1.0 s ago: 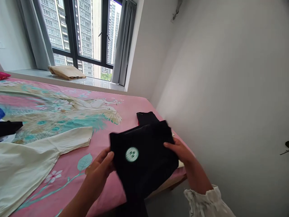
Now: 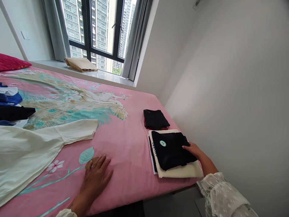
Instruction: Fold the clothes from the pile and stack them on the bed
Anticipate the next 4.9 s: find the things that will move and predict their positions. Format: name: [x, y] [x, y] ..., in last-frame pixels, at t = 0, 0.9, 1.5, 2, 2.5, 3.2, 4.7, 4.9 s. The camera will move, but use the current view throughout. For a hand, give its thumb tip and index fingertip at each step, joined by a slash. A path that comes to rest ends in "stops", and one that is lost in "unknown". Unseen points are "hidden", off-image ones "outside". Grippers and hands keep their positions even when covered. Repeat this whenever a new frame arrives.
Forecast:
black shirt with round green logo: [173, 149] [176, 161] stops
cream T-shirt with black trim: [27, 151] [27, 151] [17, 150] [26, 186] [27, 210] [25, 214] [10, 215] outside
left hand: [110, 170]/[110, 159] [103, 182]/[106, 175] outside outside outside unknown
right hand: [183, 145]/[185, 143] [130, 186]/[129, 179] [114, 212]/[119, 194] outside outside unknown

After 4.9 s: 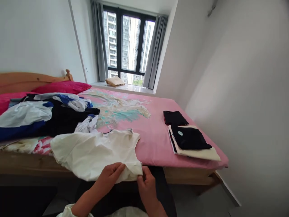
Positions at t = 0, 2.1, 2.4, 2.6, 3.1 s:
cream T-shirt with black trim: [99, 154] hidden hidden [138, 167] [149, 159]

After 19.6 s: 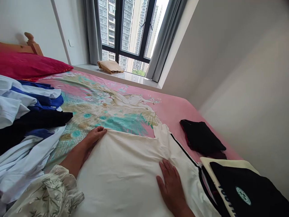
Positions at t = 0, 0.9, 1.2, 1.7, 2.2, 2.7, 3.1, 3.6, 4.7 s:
cream T-shirt with black trim: [135, 175] [128, 170] [129, 172] [138, 173] [140, 172] [138, 170] [138, 170] [142, 174] [147, 180]
right hand: [159, 177]/[159, 163] [159, 130]/[159, 134] [144, 151]/[142, 147] [158, 146]/[159, 138] unknown

